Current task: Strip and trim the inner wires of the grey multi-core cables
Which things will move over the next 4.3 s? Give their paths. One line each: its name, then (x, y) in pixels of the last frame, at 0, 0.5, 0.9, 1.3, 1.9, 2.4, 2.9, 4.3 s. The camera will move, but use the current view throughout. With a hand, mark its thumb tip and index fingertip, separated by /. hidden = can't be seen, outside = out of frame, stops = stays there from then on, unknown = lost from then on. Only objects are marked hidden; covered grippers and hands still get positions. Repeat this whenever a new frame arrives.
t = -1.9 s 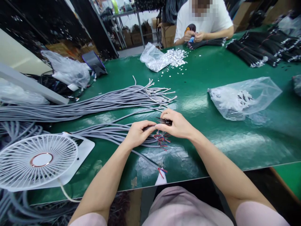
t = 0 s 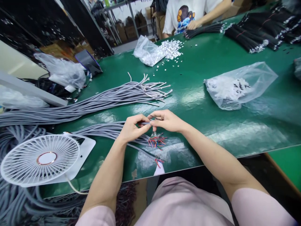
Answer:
black thread snips: (158, 117) (155, 114) (161, 113) (160, 114) (157, 115) (155, 115) (188, 95) (176, 101)
grey multi-core cable: (115, 124) (109, 124) (104, 124) (104, 123) (106, 121) (104, 122) (106, 127) (111, 125)
left hand: (151, 124)/(149, 125) (144, 118)/(145, 111) (141, 113)/(144, 112) (143, 114)/(146, 113) (143, 115)/(148, 118) (143, 114)/(148, 120) (153, 120)/(155, 127) (153, 121)/(154, 129)
right hand: (149, 123)/(147, 122) (147, 120)/(148, 122) (159, 107)/(151, 109) (155, 115)/(151, 119) (153, 117)/(152, 122) (151, 116)/(151, 121) (180, 90)/(178, 95) (168, 100)/(167, 101)

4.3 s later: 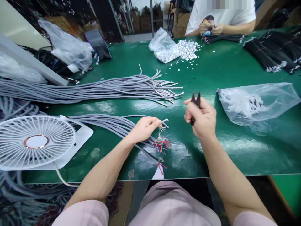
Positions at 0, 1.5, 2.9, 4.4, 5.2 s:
black thread snips: (195, 105) (175, 113) (174, 113) (170, 116) (164, 122)
left hand: (163, 121)/(161, 130) (164, 127)/(165, 127) (161, 118)/(163, 118) (156, 114)/(153, 116) (157, 116)/(157, 118)
right hand: (187, 103)/(184, 104) (167, 115)/(169, 120) (160, 115)/(165, 123) (166, 116)/(166, 119) (159, 122)/(159, 124)

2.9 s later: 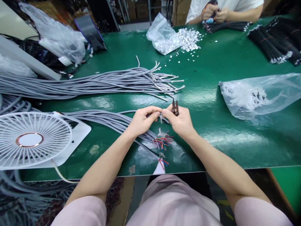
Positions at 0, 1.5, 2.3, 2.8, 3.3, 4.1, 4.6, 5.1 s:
black thread snips: (175, 108) (171, 112) (165, 118) (165, 119) (167, 116) outside (292, 89) (221, 108)
grey multi-core cable: (120, 115) (121, 114) (122, 115) (124, 115) (123, 116) (135, 118) (128, 118) (132, 119)
left hand: (162, 114)/(163, 113) (157, 110)/(153, 111) (158, 111)/(158, 113) (159, 111)/(157, 114) (159, 110)/(156, 114) (169, 122)/(169, 117) (166, 126)/(166, 122) (165, 124)/(165, 121)
right hand: (162, 111)/(167, 119) (167, 112)/(166, 114) (160, 118)/(159, 119) (159, 118)/(158, 119) (162, 116)/(163, 119) (289, 93)/(275, 95) (277, 85)/(265, 86) (219, 110)/(216, 109)

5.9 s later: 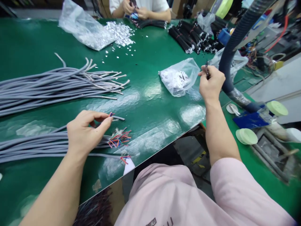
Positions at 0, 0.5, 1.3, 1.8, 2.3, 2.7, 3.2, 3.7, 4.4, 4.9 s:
black thread snips: (207, 72) (107, 108) (111, 101) (111, 109) (105, 107) (111, 104) (111, 116) (110, 122) (107, 123) (105, 126)
grey multi-core cable: (59, 134) (42, 136) (40, 134) (40, 136) (39, 137) (34, 137) (32, 137) (32, 138) (27, 138) (28, 139)
left hand: (112, 119)/(110, 117) (102, 117)/(101, 117) (103, 120)/(102, 119) (106, 122)/(103, 121) (104, 121)/(102, 107) (101, 118)/(102, 114) (102, 122)/(103, 120) (104, 129)/(106, 127) (95, 121)/(97, 123) (94, 118)/(94, 121)
right hand: (202, 71)/(197, 72) (97, 117)/(100, 115) (101, 110)/(102, 111) (99, 114)/(100, 118) (91, 114)/(99, 115) (106, 107)/(107, 109) (104, 121)/(99, 115) (103, 128)/(95, 123) (100, 131)/(99, 125) (100, 128)/(102, 129)

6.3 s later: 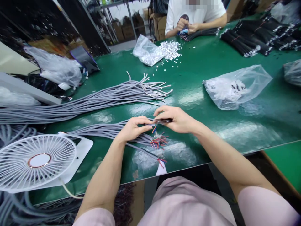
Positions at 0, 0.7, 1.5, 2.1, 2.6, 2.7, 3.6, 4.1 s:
black thread snips: (163, 121) (155, 121) (224, 124) (240, 125) (166, 113) (165, 114) (166, 112) (162, 101)
grey multi-core cable: (123, 121) (123, 121) (126, 125) (122, 128) (120, 133) (118, 133) (122, 128) (117, 129)
left hand: (154, 128)/(156, 125) (153, 124)/(152, 123) (156, 126)/(153, 122) (152, 107)/(149, 110) (157, 120)/(155, 120) (157, 122)/(156, 121) (153, 111)/(150, 113) (150, 112)/(151, 113)
right hand: (162, 121)/(155, 124) (150, 124)/(158, 122) (215, 125)/(213, 124) (236, 126)/(230, 126) (157, 116)/(157, 114) (156, 116)/(157, 117) (159, 114)/(157, 114) (153, 104)/(154, 103)

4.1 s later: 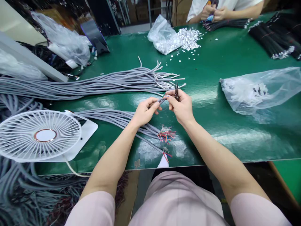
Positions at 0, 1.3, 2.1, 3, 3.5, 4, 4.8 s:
black thread snips: (177, 94) (178, 95) (179, 98) (179, 98) (179, 98) (178, 99) (180, 107)
left hand: (163, 103)/(161, 104) (161, 105)/(162, 106) (162, 107)/(162, 108) (160, 105)/(158, 111) (161, 105)/(159, 111) (161, 104)/(159, 113) (164, 103)/(161, 109)
right hand: (167, 95)/(167, 95) (164, 97)/(166, 94) (165, 98)/(165, 97) (166, 98)/(164, 97) (167, 96)/(165, 98) (165, 96)/(166, 99) (176, 106)/(174, 113)

